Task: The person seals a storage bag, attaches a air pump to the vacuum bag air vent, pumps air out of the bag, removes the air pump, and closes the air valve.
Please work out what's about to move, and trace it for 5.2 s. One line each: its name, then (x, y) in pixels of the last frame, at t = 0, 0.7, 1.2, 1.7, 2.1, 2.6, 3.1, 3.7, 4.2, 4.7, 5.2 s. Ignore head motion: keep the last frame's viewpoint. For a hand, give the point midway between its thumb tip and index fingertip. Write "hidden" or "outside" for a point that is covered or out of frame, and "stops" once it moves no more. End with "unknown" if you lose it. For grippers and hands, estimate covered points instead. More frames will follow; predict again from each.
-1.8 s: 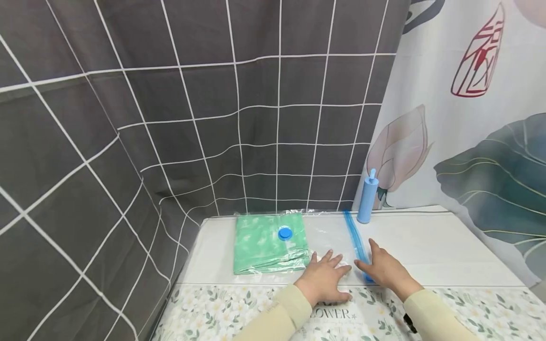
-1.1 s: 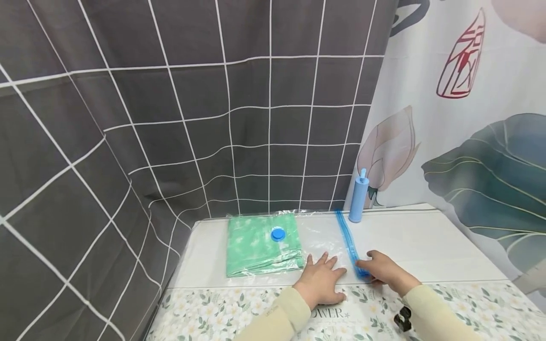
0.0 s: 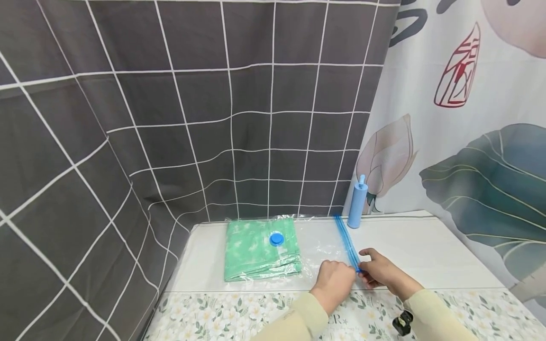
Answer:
small blue zip slider clip: (359, 271) (359, 270) (357, 268) (356, 266) (354, 265) (356, 266) (357, 265) (353, 263) stops

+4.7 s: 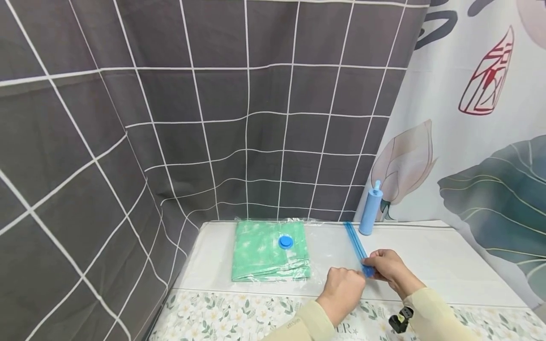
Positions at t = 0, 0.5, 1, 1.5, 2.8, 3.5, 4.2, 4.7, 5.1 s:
small blue zip slider clip: (368, 270) (366, 268) (365, 264) (364, 259) (361, 252) (360, 250) (359, 247) stops
right hand: (370, 262) (369, 262) (368, 260) (366, 258) (366, 252) (365, 250) stops

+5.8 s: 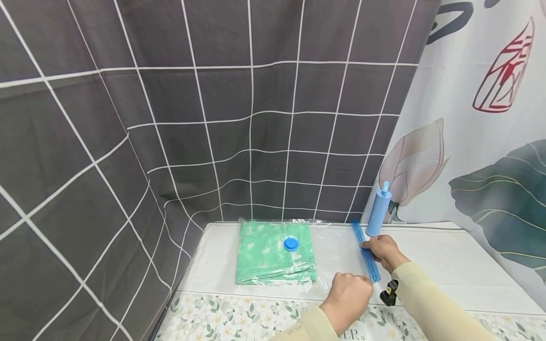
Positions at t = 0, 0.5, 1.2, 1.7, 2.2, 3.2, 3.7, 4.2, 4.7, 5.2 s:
small blue zip slider clip: (364, 246) (365, 245) (364, 242) (365, 241) (364, 240) (365, 237) (365, 236) (364, 233) (364, 231) (364, 227)
left hand: (369, 289) (369, 290) (369, 290) (370, 292) (370, 293) (369, 297) stops
right hand: (372, 248) (374, 246) (372, 244) (371, 242) (371, 242) (372, 238) (371, 237) (371, 236) (371, 233) (370, 229)

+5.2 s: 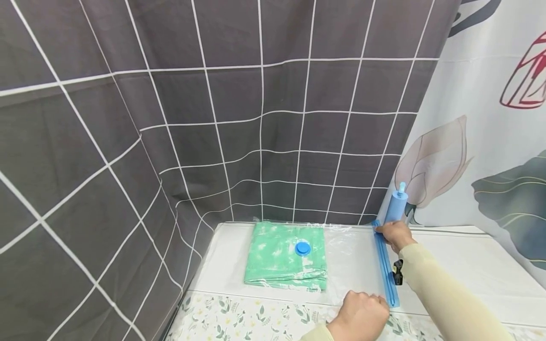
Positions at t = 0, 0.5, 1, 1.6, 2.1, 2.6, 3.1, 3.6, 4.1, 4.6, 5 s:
left hand: (387, 307) (387, 309) (387, 315) (386, 317) (391, 312) (391, 313) (307, 260) (263, 234) (269, 240) (270, 244) (273, 242)
right hand: (385, 233) (386, 232) (390, 230) (391, 231) (390, 246) unknown

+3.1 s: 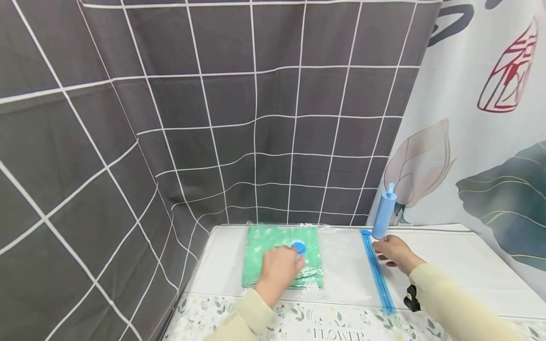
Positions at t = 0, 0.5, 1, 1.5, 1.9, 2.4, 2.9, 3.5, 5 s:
left hand: (301, 259) (258, 235) (264, 241) (266, 245) stops
right hand: (381, 249) (332, 253) (304, 249) (299, 249) stops

